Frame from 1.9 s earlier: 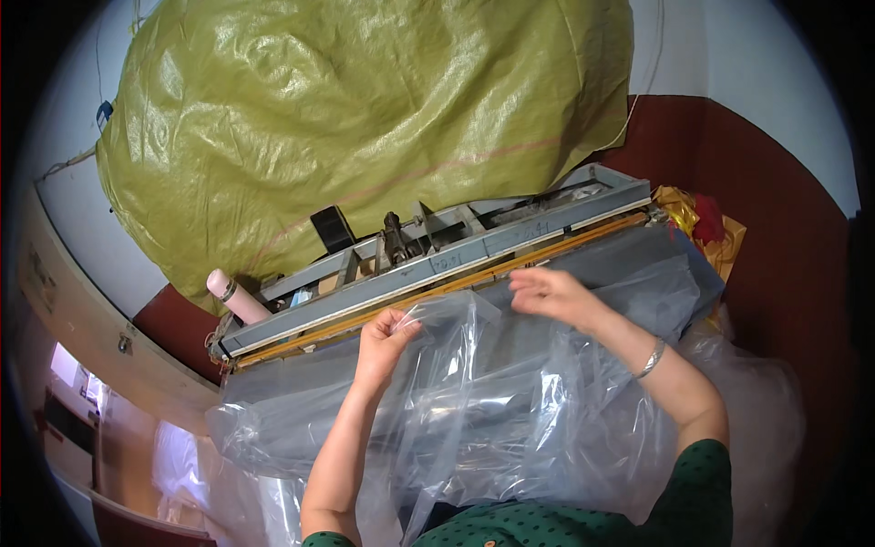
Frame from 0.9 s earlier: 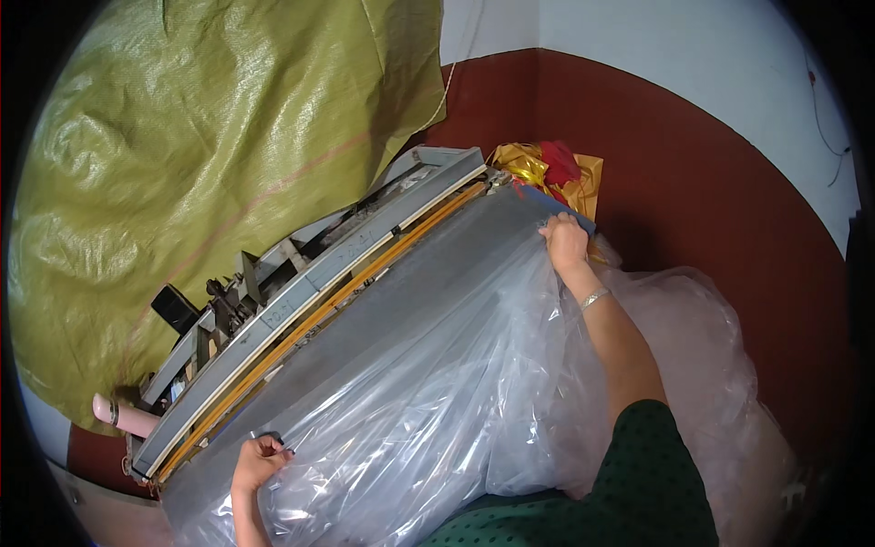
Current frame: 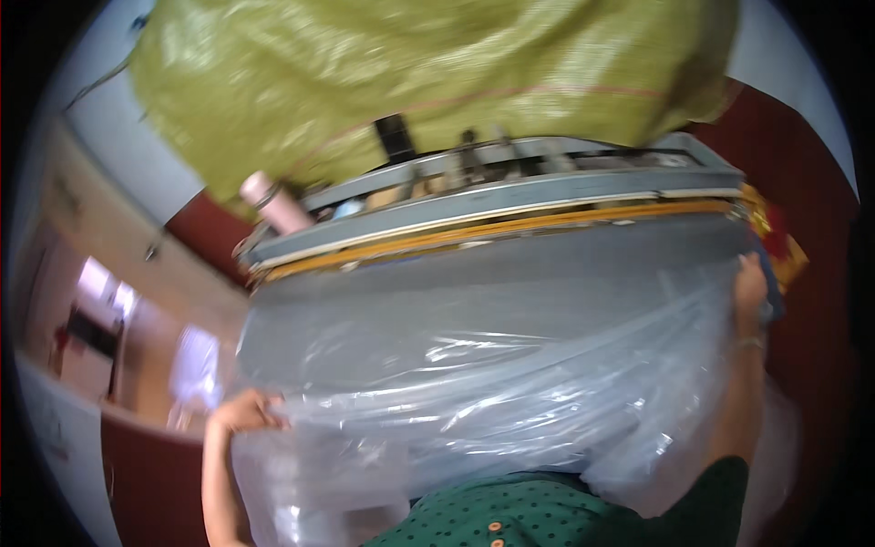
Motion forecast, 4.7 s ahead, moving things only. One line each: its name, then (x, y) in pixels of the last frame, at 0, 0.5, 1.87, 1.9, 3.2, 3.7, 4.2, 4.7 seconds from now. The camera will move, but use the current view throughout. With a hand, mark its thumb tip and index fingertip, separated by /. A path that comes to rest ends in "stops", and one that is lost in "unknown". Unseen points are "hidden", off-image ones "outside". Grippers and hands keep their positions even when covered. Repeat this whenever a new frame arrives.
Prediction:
large clear plastic bag: (506, 403) (422, 356) (497, 364) (501, 360) (429, 377) (497, 389) (494, 384) (483, 345)
left hand: (285, 428)/(279, 418) (252, 342)/(232, 310) (292, 290)/(296, 295) (291, 290)/(294, 294) (252, 336)/(247, 334) (354, 378)/(334, 347) (306, 319)/(303, 320) (282, 280)/(286, 287)
right hand: (745, 256)/(747, 258) (731, 242)/(736, 247) (720, 220)/(720, 223) (709, 216)/(709, 218) (551, 272)/(556, 268) (726, 275)/(732, 279) (729, 259)/(733, 267) (686, 204)/(688, 211)

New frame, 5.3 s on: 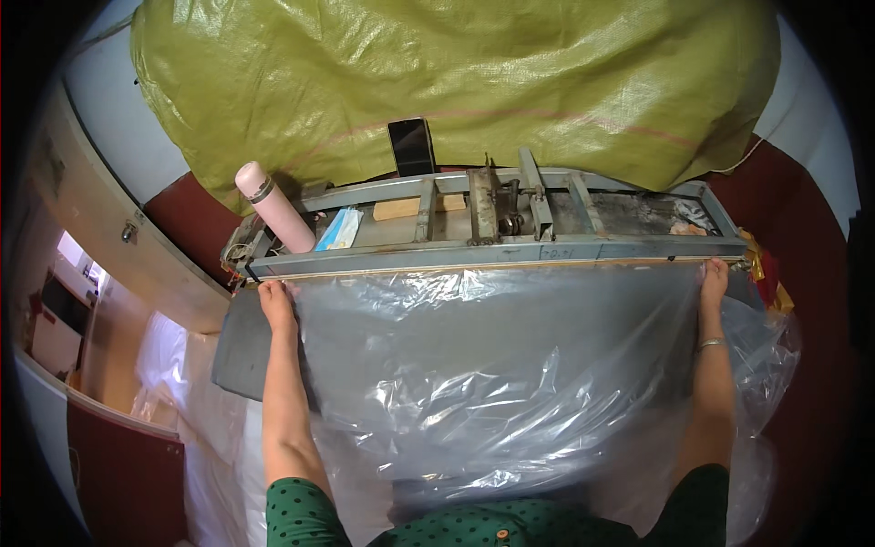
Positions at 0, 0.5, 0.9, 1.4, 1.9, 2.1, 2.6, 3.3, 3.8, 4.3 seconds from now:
large clear plastic bag: (492, 383) (495, 424) (466, 430) (427, 388) (502, 423) (506, 428) (482, 458) (489, 447) (456, 411) (531, 402)
left hand: (277, 279)/(278, 281) (245, 405)/(237, 397) (443, 506)/(444, 495) (196, 471)/(195, 463) (472, 317)/(467, 289) (480, 310)/(465, 312) (446, 333)/(433, 332) (271, 482)/(271, 475) (250, 324)/(234, 310) (247, 301)/(244, 294)
right hand: (711, 259)/(711, 258) (775, 350)/(782, 354) (756, 301)/(752, 297) (533, 368)/(491, 337) (536, 274)/(524, 270) (512, 296)/(501, 289) (460, 315)/(447, 315) (772, 381)/(775, 382) (754, 305)/(753, 308) (748, 309)/(752, 317)

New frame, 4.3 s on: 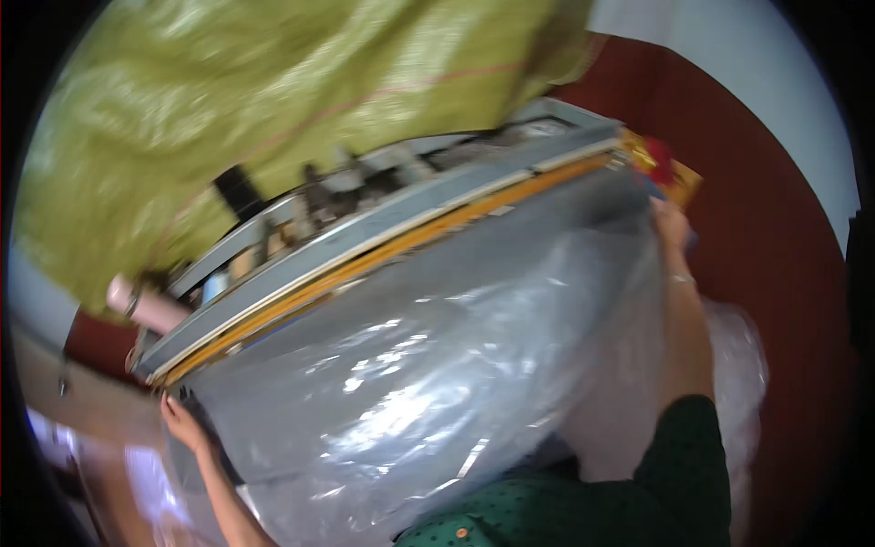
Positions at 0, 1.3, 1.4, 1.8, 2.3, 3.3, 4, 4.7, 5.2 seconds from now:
large clear plastic bag: (444, 390) (538, 369) (491, 362) (488, 385) (453, 417) (424, 425) (436, 440) (436, 445) (409, 439)
left hand: (171, 398)/(166, 392) (345, 437)/(375, 449) (256, 470)/(258, 439) (485, 479)/(491, 467) (284, 507)/(260, 475) (269, 495)/(260, 463) (291, 533)/(285, 531) (255, 513)/(258, 509) (179, 476)/(158, 460)
right hand: (655, 201)/(664, 207) (664, 200)/(665, 209) (665, 201)/(664, 211) (659, 197)/(660, 207) (665, 199)/(664, 203) (664, 199)/(664, 198) (668, 199)/(670, 197) (669, 194)/(675, 190) (678, 195)/(678, 192)

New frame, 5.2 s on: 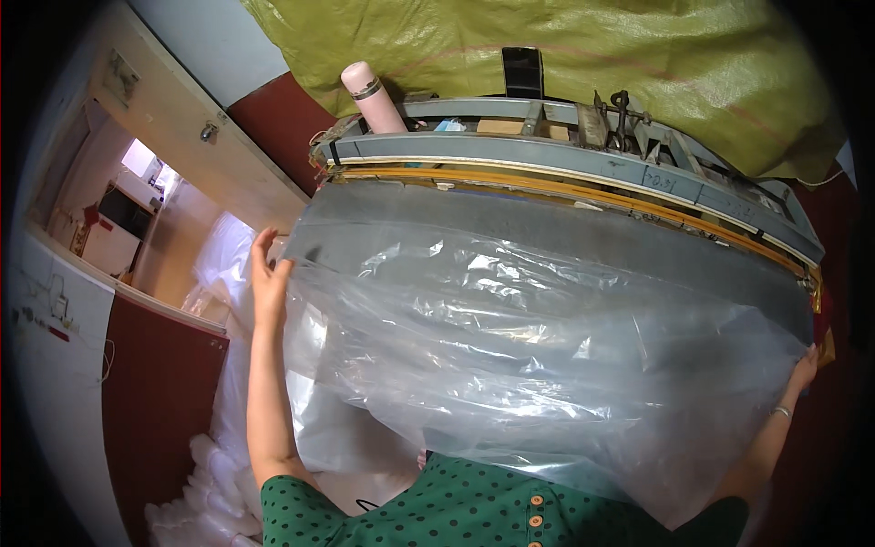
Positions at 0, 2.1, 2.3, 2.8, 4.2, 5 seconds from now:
large clear plastic bag: (533, 362) (635, 344) (644, 341) (637, 345) (639, 345) (639, 330)
left hand: (288, 258)/(275, 233) (345, 211)/(347, 215) (345, 211)/(348, 216) (347, 211)/(350, 216) (347, 211)/(350, 215) (329, 192)/(334, 195)
right hand: (813, 344)/(814, 343) (823, 280)/(818, 282) (826, 285)/(826, 286) (825, 318)/(817, 303) (829, 312)/(828, 310) (822, 280)/(817, 281)

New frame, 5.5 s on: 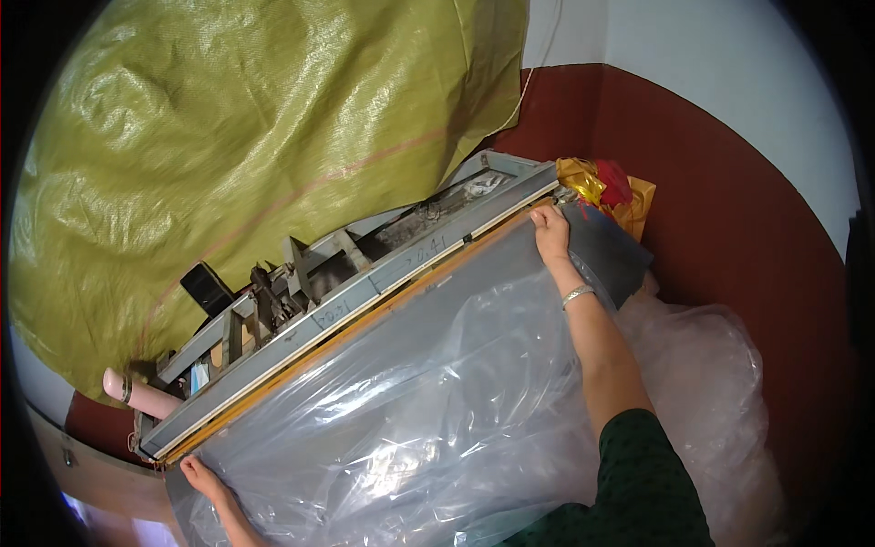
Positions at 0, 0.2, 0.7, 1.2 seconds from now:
left hand: (189, 456)/(194, 458) (187, 444)/(193, 447) (184, 442)/(187, 447) (177, 451)/(178, 450)

